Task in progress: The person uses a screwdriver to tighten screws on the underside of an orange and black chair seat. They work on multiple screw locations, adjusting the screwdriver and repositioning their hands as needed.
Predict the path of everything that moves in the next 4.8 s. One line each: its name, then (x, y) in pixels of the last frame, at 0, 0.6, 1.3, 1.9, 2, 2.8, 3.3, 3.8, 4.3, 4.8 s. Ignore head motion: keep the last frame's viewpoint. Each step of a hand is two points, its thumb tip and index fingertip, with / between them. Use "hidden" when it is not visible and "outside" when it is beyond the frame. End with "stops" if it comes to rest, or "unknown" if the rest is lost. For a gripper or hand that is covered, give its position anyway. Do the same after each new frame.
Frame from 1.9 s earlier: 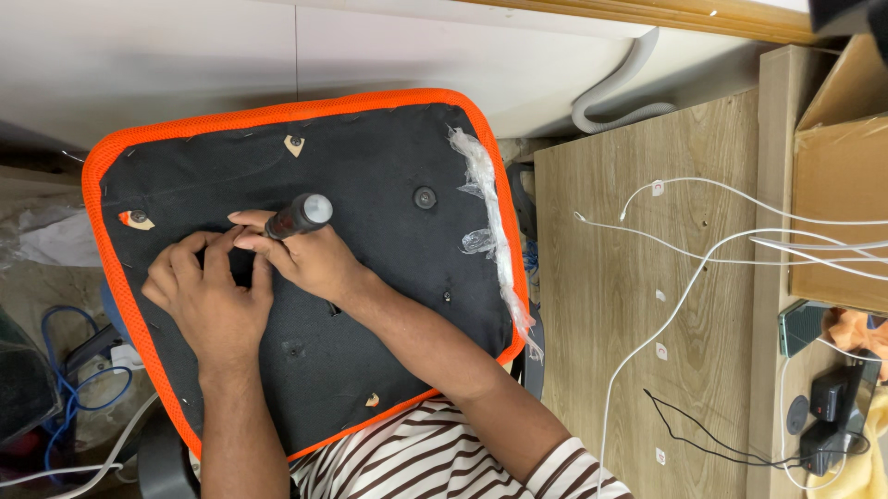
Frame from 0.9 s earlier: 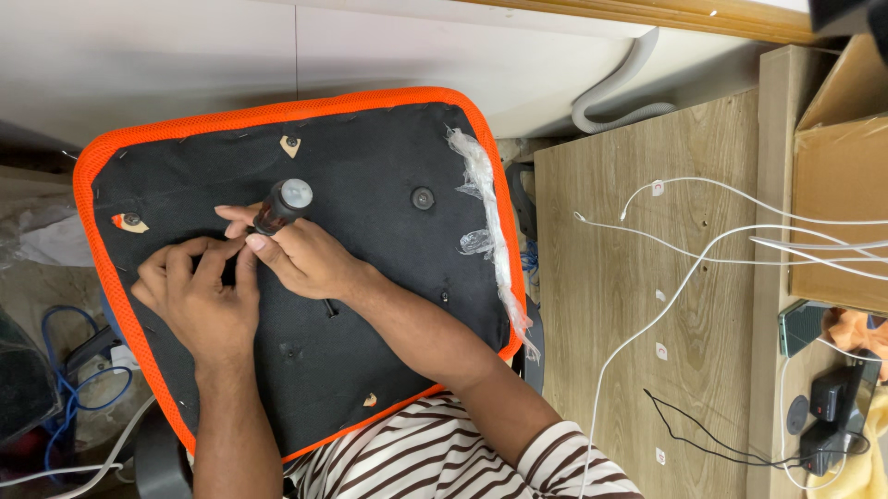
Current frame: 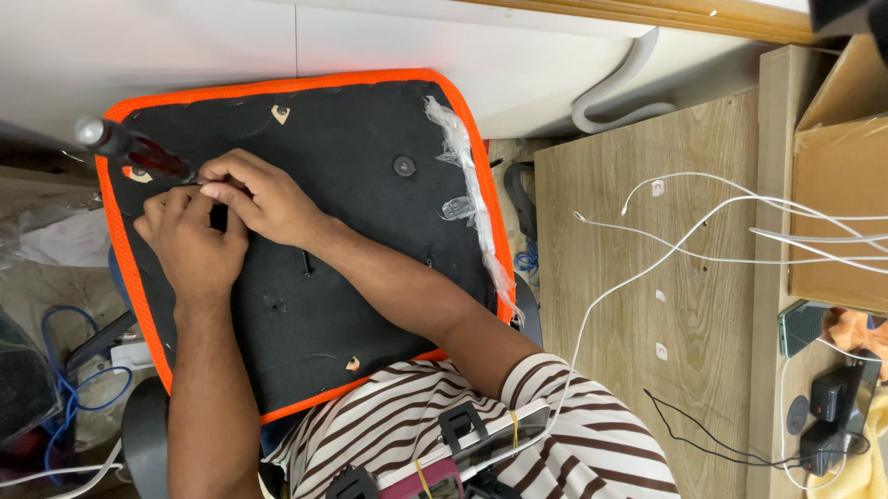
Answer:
red and black screwdriver: (150, 155) (201, 142) (209, 166) (192, 179) (211, 178) (263, 140) (334, 147) (271, 129) (256, 140) (261, 129)
orange and black chair seat: (308, 236) (307, 237) (304, 241) (309, 243) (311, 243) (332, 243) (353, 237) (315, 239) stops
silver screw with round black spacer: hidden hidden hidden hidden hidden hidden (304, 182) (249, 195) (241, 202) (245, 192)
left hand: (230, 205)/(221, 195) (236, 210)/(226, 206) (238, 220)/(217, 211) (249, 221)/(221, 213) (251, 218)/(225, 212) (278, 211)/(254, 195) (308, 193)/(286, 174) (259, 208)/(236, 192) (248, 219)/(226, 200) (252, 209)/(233, 189)
right hand: (210, 189)/(205, 179) (226, 189)/(203, 173) (225, 204)/(211, 191) (228, 205)/(223, 191) (231, 203)/(228, 187) (269, 186)/(252, 170) (304, 175)/(292, 164) (241, 181)/(240, 173) (238, 194)/(236, 188) (243, 182)/(234, 175)

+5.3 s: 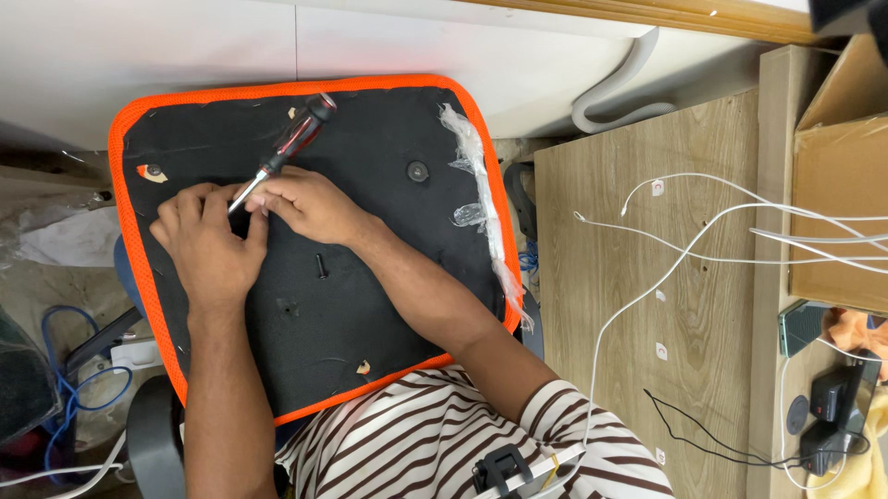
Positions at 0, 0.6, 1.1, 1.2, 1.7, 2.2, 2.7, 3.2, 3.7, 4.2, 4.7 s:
red and black screwdriver: (287, 148) (131, 96) hidden hidden hidden hidden hidden hidden hidden hidden hidden
orange and black chair seat: (318, 243) (320, 248) (321, 236) (318, 237) (308, 240) (298, 247) (290, 251) (289, 248) (277, 243) stops
silver screw with round black spacer: hidden hidden hidden hidden hidden hidden (221, 220) (220, 214) (207, 205) (197, 220) (196, 219)
left hand: (257, 212)/(240, 196) (278, 219)/(252, 183) (257, 155)/(204, 112) (258, 156)/(202, 118) (236, 183)/(202, 143) (218, 205)/(197, 171) (209, 229)/(205, 194) (211, 225)/(216, 194) (194, 215)/(200, 184) (181, 239)/(182, 211) (179, 239)/(182, 211)
right hand: (253, 197)/(238, 188) (266, 206)/(267, 210) (284, 151)/(272, 154) (285, 153)/(272, 156) (267, 172)/(256, 173) (247, 190)/(236, 191) (239, 204)/(228, 205) (237, 200)/(227, 205) (217, 191)/(204, 192) (209, 212)/(195, 213) (206, 208)/(192, 211)

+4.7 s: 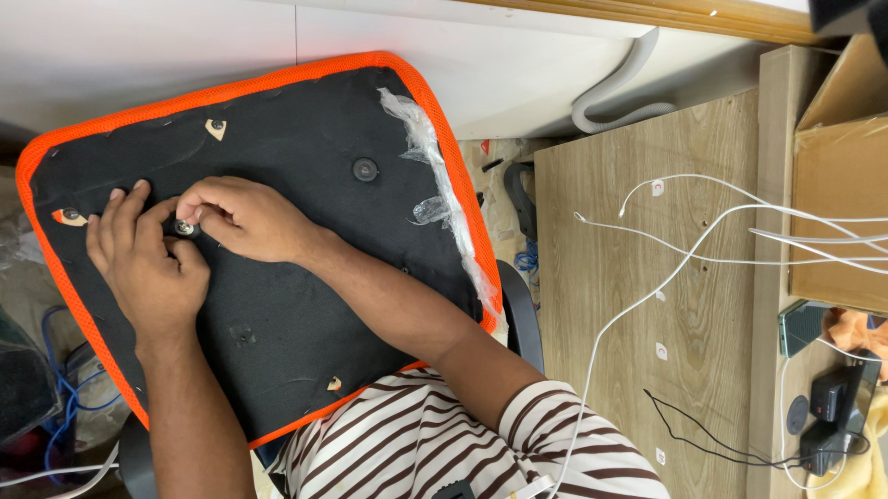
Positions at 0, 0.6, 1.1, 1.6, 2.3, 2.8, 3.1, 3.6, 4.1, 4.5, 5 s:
red and black screwdriver: hidden hidden hidden hidden hidden (73, 210) (216, 208) (247, 183) (247, 191) (207, 193) (168, 218)
orange and black chair seat: (265, 249) (272, 246) (309, 224) (315, 223) (299, 225) (276, 244) (271, 251) (263, 259) (269, 264) (266, 254) (267, 249)
silver screw with round black spacer: (185, 226) (192, 223) (236, 197) (242, 195) (225, 200) (192, 230) (192, 230) (192, 230) (198, 249) (190, 237) hidden
left hand: (171, 244)/(174, 216) (158, 242)/(164, 218) (93, 226)/(32, 203) (86, 221)/(52, 208) (51, 193)/(8, 154) (104, 237)/(105, 205) (219, 225)/(239, 213) (157, 257)/(155, 236) (205, 273)/(181, 263) (199, 254)/(180, 240) (188, 247)/(178, 255)
right hand: (198, 214)/(184, 216) (207, 212)/(195, 212) (260, 192)/(246, 193) (261, 188)/(249, 191) (243, 192)/(229, 196) (210, 212)/(189, 187) (213, 236)/(185, 191) (218, 201)/(198, 200) (211, 214)/(204, 212) (183, 224)/(177, 214) (170, 256)/(148, 215)

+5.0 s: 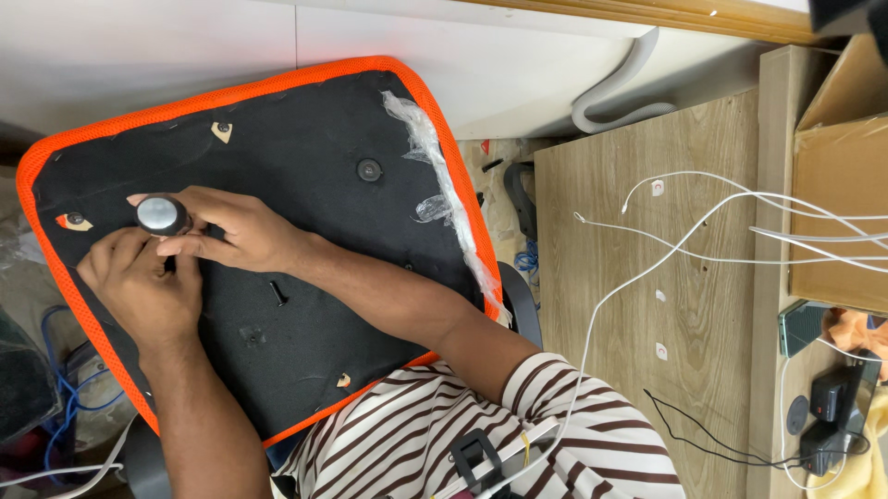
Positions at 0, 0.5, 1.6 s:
red and black screwdriver: (166, 218) (141, 190) (155, 199)
left hand: (187, 247)/(177, 255) (190, 244)/(177, 235) (194, 244)/(177, 241)
right hand: (169, 256)/(147, 215) (172, 223)/(159, 218) (176, 233)/(187, 225)

